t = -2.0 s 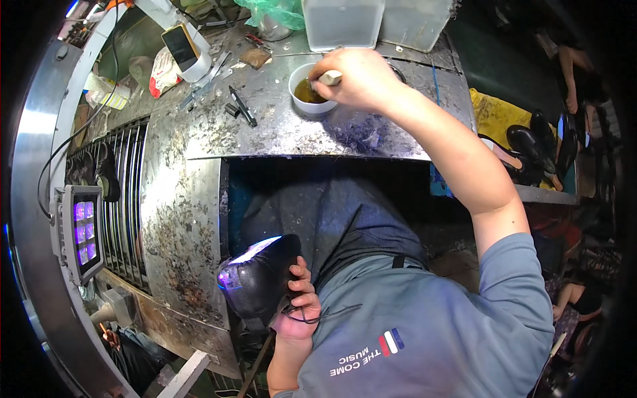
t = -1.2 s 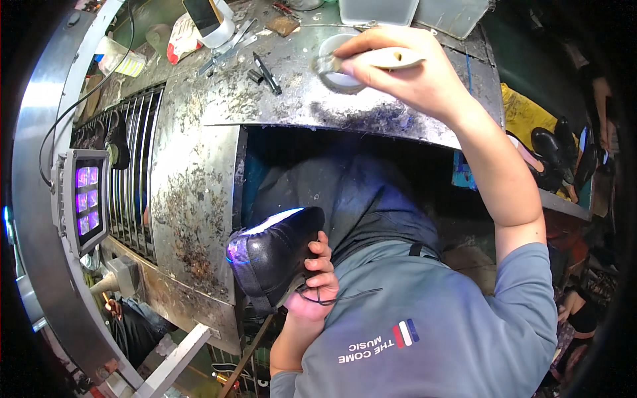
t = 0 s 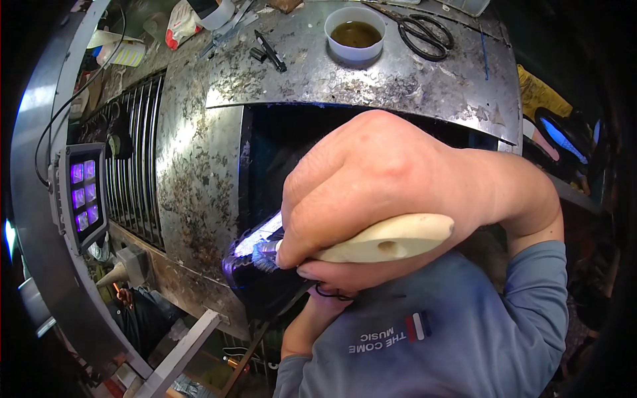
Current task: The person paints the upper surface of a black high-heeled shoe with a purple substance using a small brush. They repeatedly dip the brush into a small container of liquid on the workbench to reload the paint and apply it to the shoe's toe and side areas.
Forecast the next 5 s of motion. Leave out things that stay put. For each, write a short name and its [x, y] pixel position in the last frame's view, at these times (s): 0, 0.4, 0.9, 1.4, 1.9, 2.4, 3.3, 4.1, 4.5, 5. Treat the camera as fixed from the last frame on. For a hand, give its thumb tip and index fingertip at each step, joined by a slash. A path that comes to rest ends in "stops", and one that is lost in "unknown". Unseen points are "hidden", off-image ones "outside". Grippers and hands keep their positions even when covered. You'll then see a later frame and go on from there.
small brush with cream handle: [353, 246] [352, 241] [355, 194] [371, 149] [385, 129] [379, 105] [546, 105] hidden [365, 111] [370, 20]
black shoe with white and pink underside: [264, 269] [262, 266] [271, 261] [217, 246] [135, 158] [139, 134] [128, 128] stops
black shoe with white patterned underside: [560, 137] [560, 137] [560, 137] [560, 137] [560, 137] [560, 137] [560, 137] [528, 97] [320, 228] [298, 258]
left hand: [310, 235]/[329, 238] [312, 234]/[331, 243] [313, 248]/[341, 234] [197, 260]/[209, 232] [131, 157]/[132, 160] [132, 133]/[121, 145] [201, 220]/[185, 212] [338, 222]/[300, 153] [319, 284]/[335, 202] [295, 303]/[302, 235]
right hand: [318, 269]/[306, 255] [323, 267]/[308, 254] [342, 221]/[332, 215] [361, 176]/[342, 155] [377, 153]/[364, 132] [366, 120]/[356, 100] [545, 112]/[543, 105] unknown

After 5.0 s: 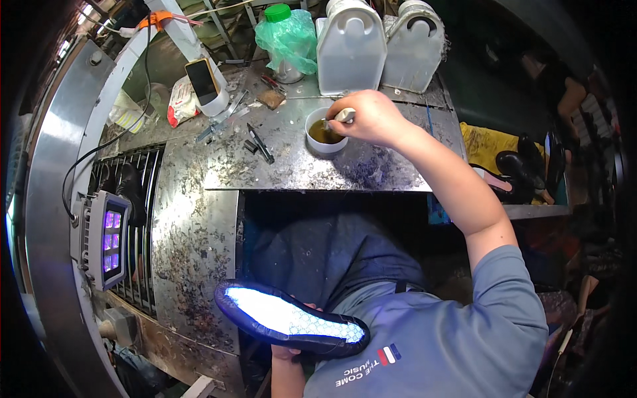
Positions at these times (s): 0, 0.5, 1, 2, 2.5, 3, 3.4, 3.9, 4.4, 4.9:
small brush with cream handle: [338, 118] [340, 125] [348, 138] [312, 267] [338, 268] [369, 280] [385, 281] [383, 280] [365, 273] [345, 272]
black shoe with white patterned underside: [292, 318] [270, 322] [295, 335] [288, 340] [283, 335] [281, 325] [277, 320] [271, 318] [271, 313] [268, 305]
left hand: [294, 354]/[294, 299] [301, 337]/[267, 299] [270, 338]/[266, 330] [279, 348]/[280, 337] [270, 341]/[272, 332] [257, 321]/[258, 314] [256, 319]/[243, 300] [271, 319]/[238, 293] [302, 329]/[259, 297] [309, 341]/[268, 306]
right hand: [333, 126]/[334, 118] [334, 132]/[335, 124] [336, 148]/[329, 133] [297, 292]/[292, 284] [324, 298]/[318, 296] [346, 304]/[339, 302] [356, 302]/[348, 298] [351, 297]/[344, 295] [331, 285]/[319, 278] [311, 283]/[300, 277]

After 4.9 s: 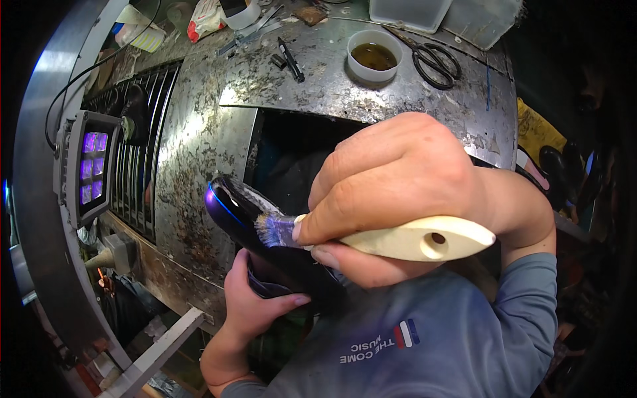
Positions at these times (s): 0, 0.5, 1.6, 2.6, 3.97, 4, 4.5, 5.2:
small brush with cream handle: [376, 239] [363, 235] [395, 49] [389, 95] [374, 268] [375, 268] [396, 289] [431, 304]
black shoe with white patterned underside: [271, 244] [280, 252] [284, 260] [284, 259] [273, 260] [273, 259] [279, 259] [287, 250]
left hand: [308, 297]/[270, 247] [295, 287]/[280, 244] [249, 271]/[268, 247] [260, 269]/[269, 238] [238, 258]/[258, 237] [235, 258]/[258, 237] [237, 252]/[264, 227] [245, 242]/[283, 216]
right hand: [326, 244]/[311, 233] [325, 240]/[312, 230] [386, 54]/[384, 46] [372, 111]/[361, 88] [353, 266]/[352, 254] [355, 266]/[354, 254] [385, 280]/[387, 263] [409, 294]/[396, 275]

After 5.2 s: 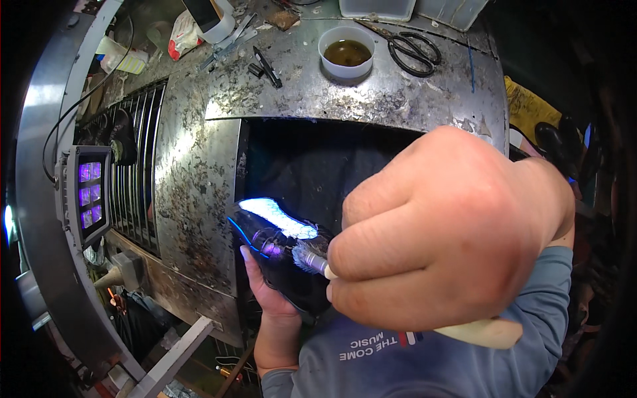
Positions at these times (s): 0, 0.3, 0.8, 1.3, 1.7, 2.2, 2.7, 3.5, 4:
small brush with cream handle: [403, 303] [424, 147] [358, 45] [372, 32] [364, 32] [373, 36] [355, 145] [352, 259] [353, 254]
black shoe with white patterned underside: [282, 254] [292, 253] [293, 246] [291, 247] [291, 248] [289, 247] [286, 247] [266, 266] [265, 273]
left hand: [241, 250]/[274, 221] [267, 243]/[303, 227] [300, 241]/[335, 226] [302, 240]/[336, 225] [302, 241]/[338, 226] [299, 240]/[336, 225] [298, 240]/[333, 225] [303, 238]/[340, 226] [318, 240]/[360, 229]
right hand: [380, 293]/[361, 275] [375, 164]/[358, 129] [352, 50]/[351, 43] [353, 40]/[351, 26] [353, 39]/[352, 29] [356, 45]/[356, 33] [331, 169]/[319, 148] [330, 253]/[336, 237] [322, 272]/[307, 261]

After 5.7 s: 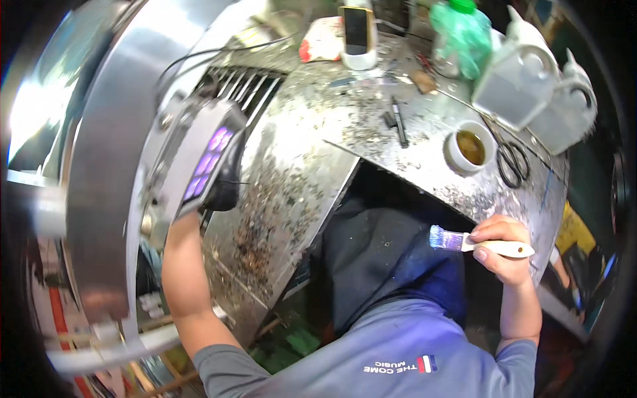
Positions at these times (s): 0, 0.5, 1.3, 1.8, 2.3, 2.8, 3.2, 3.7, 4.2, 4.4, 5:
small brush with cream handle: [481, 245] [481, 228] [568, 253] [588, 293] [599, 280] hidden [532, 237] [495, 148] [502, 136] [495, 151] [504, 166]
black shoe with white patterned underside: [225, 174] [237, 114] [240, 109] stops
black shoe with white and pink underside: [580, 279] [580, 279] [580, 279] [588, 287] [598, 294] hidden [459, 326] [356, 296] [345, 298] [336, 298] [358, 324]
left hand: [213, 151]/[212, 139] [233, 111]/[212, 110] [306, 220]/[298, 198] [335, 258]/[326, 239] [355, 255]/[355, 236] [411, 287]/[416, 260] [403, 333]/[442, 257] [330, 316]/[354, 270] [335, 332]/[343, 274] [355, 329]/[337, 279] [351, 319]/[358, 313]
right hand: [474, 256]/[474, 238] [472, 239]/[473, 222] [557, 259]/[565, 248] [575, 304]/[589, 287] [584, 291]/[600, 276] unknown

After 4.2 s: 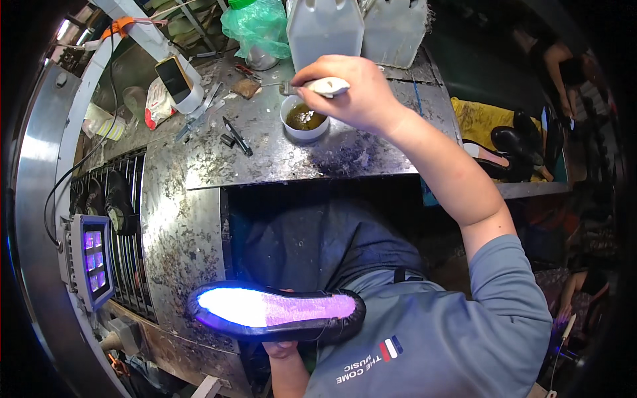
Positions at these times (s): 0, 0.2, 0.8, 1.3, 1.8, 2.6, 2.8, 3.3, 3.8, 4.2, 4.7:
small brush with cream handle: [314, 88] [321, 104] [332, 111] [318, 252] [314, 262] [359, 281] [367, 285] [381, 290] [368, 293] [345, 284] [333, 282]
black shoe with white and pink underside: [277, 311] [266, 316] [294, 327] [283, 326] [282, 325] [276, 318] [273, 315] [268, 311] [268, 309] [263, 303] [275, 307]
left hand: [286, 344]/[266, 292] [300, 333]/[258, 300] [270, 328]/[261, 321] [274, 340]/[282, 335] [277, 341]/[284, 333] [257, 319]/[259, 313] [250, 312]/[250, 303] [255, 312]/[233, 286] [290, 324]/[250, 290] [309, 342]/[264, 298] [292, 338]/[269, 297]
right hand: [302, 97]/[298, 88] [311, 109]/[308, 98] [322, 120]/[317, 104] [301, 278]/[289, 260] [296, 288]/[288, 275] [334, 304]/[326, 301] [339, 309]/[331, 304] [347, 305]/[338, 303] [321, 295]/[309, 291] [305, 292]/[290, 286] [303, 293]/[289, 287]

